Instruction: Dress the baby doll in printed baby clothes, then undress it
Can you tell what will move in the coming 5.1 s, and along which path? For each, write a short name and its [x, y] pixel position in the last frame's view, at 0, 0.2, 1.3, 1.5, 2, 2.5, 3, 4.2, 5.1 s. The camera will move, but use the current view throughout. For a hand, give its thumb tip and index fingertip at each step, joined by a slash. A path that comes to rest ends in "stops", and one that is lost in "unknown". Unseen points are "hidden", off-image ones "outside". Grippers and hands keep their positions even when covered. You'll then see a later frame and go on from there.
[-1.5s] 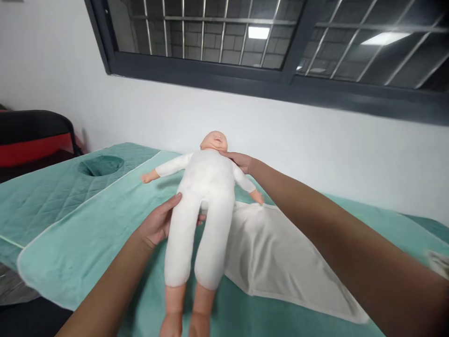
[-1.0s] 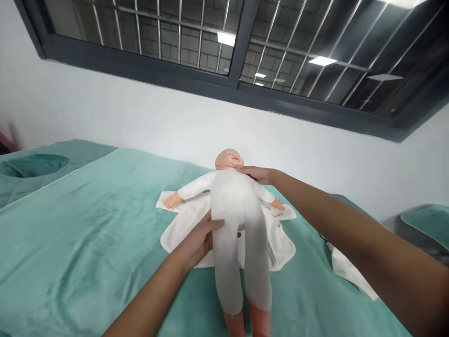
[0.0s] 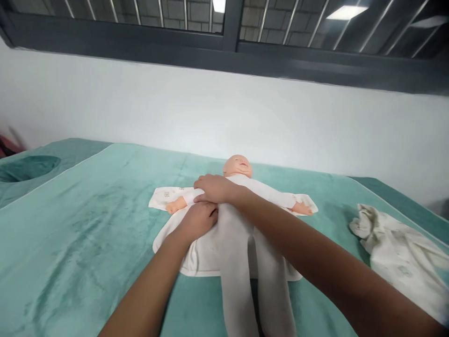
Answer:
baby doll with white cloth body: [242, 220] [240, 219] [244, 215] [244, 215] [242, 215] [246, 209] [231, 219] [225, 220] [233, 218]
printed baby shirt: [228, 234] [226, 232] [228, 234] [230, 232] [229, 232] [237, 231] [253, 228] [253, 229] [245, 227]
left hand: [214, 211]/[216, 219] [210, 212]/[217, 216] [190, 196]/[191, 193] [187, 196]/[189, 192] [189, 194]/[191, 192] [194, 193]/[195, 192] [203, 179]/[205, 178] [191, 210]/[192, 212] [233, 192]/[234, 191]
right hand: [193, 201]/[196, 194] [195, 196]/[198, 193] [198, 205]/[210, 203] [200, 200]/[211, 200] [204, 193]/[208, 195] [259, 172]/[262, 186] [247, 178]/[244, 191] [239, 181]/[232, 186] [238, 181]/[231, 187]

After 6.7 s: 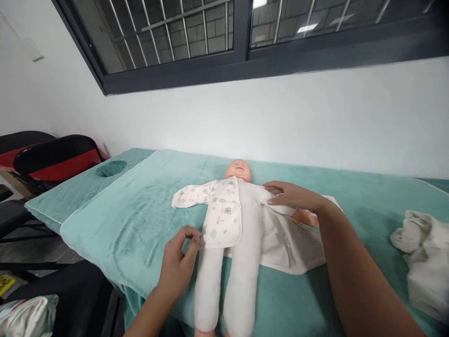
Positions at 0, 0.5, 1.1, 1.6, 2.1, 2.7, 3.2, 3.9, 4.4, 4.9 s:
baby doll with white cloth body: [236, 215] [234, 217] [222, 208] [219, 206] [232, 212] [228, 214] stops
printed baby shirt: [246, 219] [259, 227] [259, 226] [269, 220] [257, 215] [244, 213] [242, 209] [234, 207] [231, 208] [235, 207]
left hand: [196, 236]/[200, 242] [276, 205]/[281, 196] [258, 187]/[267, 186] [256, 195]/[263, 188] [260, 171]/[261, 176] unknown
right hand: [269, 201]/[261, 189] [304, 195]/[296, 201] [279, 208]/[282, 206] [309, 175]/[308, 185] [258, 192]/[255, 184] [241, 210]/[233, 194] [243, 224]/[261, 225] [246, 200]/[256, 211] [263, 197]/[271, 214] [272, 202]/[274, 201]

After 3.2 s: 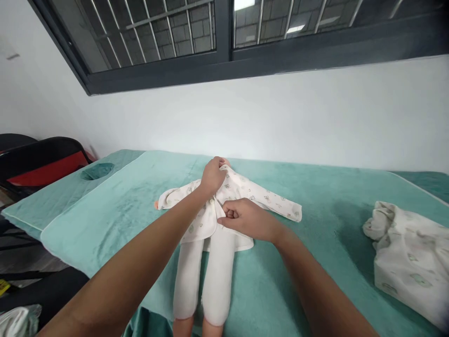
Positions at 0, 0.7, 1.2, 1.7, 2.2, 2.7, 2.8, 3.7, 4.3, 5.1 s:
printed baby shirt: [224, 206] [215, 205] [208, 206] [212, 206] [199, 207] [198, 206] [199, 206] [198, 207] [199, 205] [207, 211]
printed baby pants: [411, 260] [411, 260] [411, 260] [411, 260] [411, 260] [411, 260] [411, 260] [411, 260] [411, 260] [425, 254]
left hand: [224, 172]/[226, 166] [198, 243]/[201, 234] [167, 209]/[165, 203] [167, 196]/[169, 186] [158, 197]/[163, 193] [152, 196]/[155, 196] [154, 196]/[156, 197] [148, 202]/[150, 200] [165, 202]/[165, 195] [155, 214]/[161, 201]
right hand: [223, 221]/[241, 221] [229, 197]/[239, 208] [246, 194]/[254, 210] [256, 199]/[259, 198] [243, 222]/[246, 225] [237, 243]/[234, 235] [238, 243]/[234, 234] [248, 246]/[244, 249] [219, 236]/[216, 225] [344, 260]/[360, 248]

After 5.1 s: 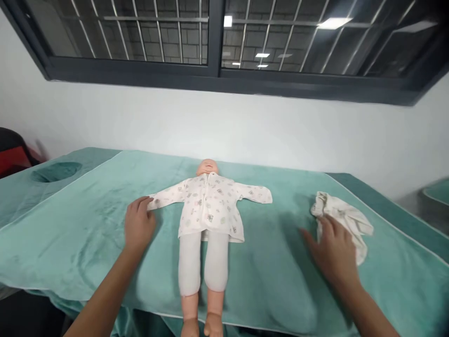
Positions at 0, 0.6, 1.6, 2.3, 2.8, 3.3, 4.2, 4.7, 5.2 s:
printed baby pants: [342, 221] [258, 269] hidden hidden hidden hidden hidden hidden outside
left hand: [149, 212]/[154, 200] [232, 216]/[240, 214] [183, 234]/[179, 215] [204, 284]/[215, 234] [210, 308]/[222, 237] unknown
right hand: [302, 231]/[311, 222] [261, 269]/[248, 246] [197, 234]/[209, 212] [251, 218]/[231, 226] [274, 227]/[238, 231] [243, 268]/[217, 245] [260, 271]/[221, 248] outside outside

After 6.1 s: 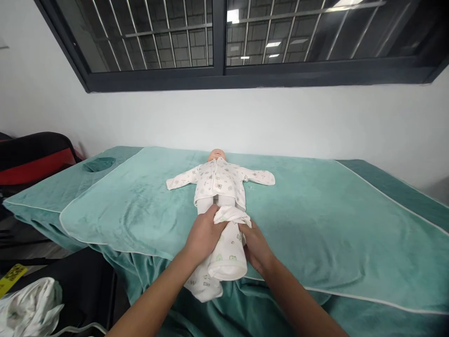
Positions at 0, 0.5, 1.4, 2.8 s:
printed baby pants: [222, 253] [225, 261] [228, 241] [216, 219]
left hand: [229, 218]/[224, 219] [230, 256]/[238, 242] [232, 208]/[231, 206] [224, 192]/[221, 195]
right hand: [235, 222]/[232, 212] [240, 227]/[231, 221] [243, 223]/[233, 219] [225, 195]/[224, 191]

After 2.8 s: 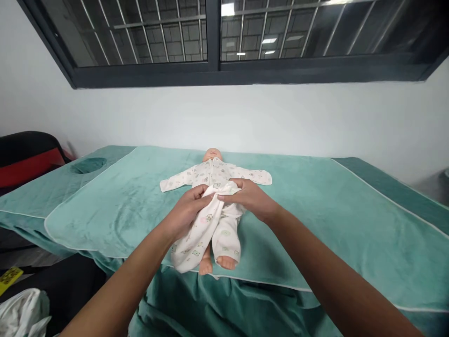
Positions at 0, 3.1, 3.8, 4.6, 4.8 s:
printed baby pants: [210, 225] [198, 250] [199, 241] [204, 240] [204, 240]
right hand: [220, 199]/[219, 194] [199, 242]/[196, 233] [197, 224]/[198, 220] [239, 186]/[239, 191] [271, 196]/[273, 201]

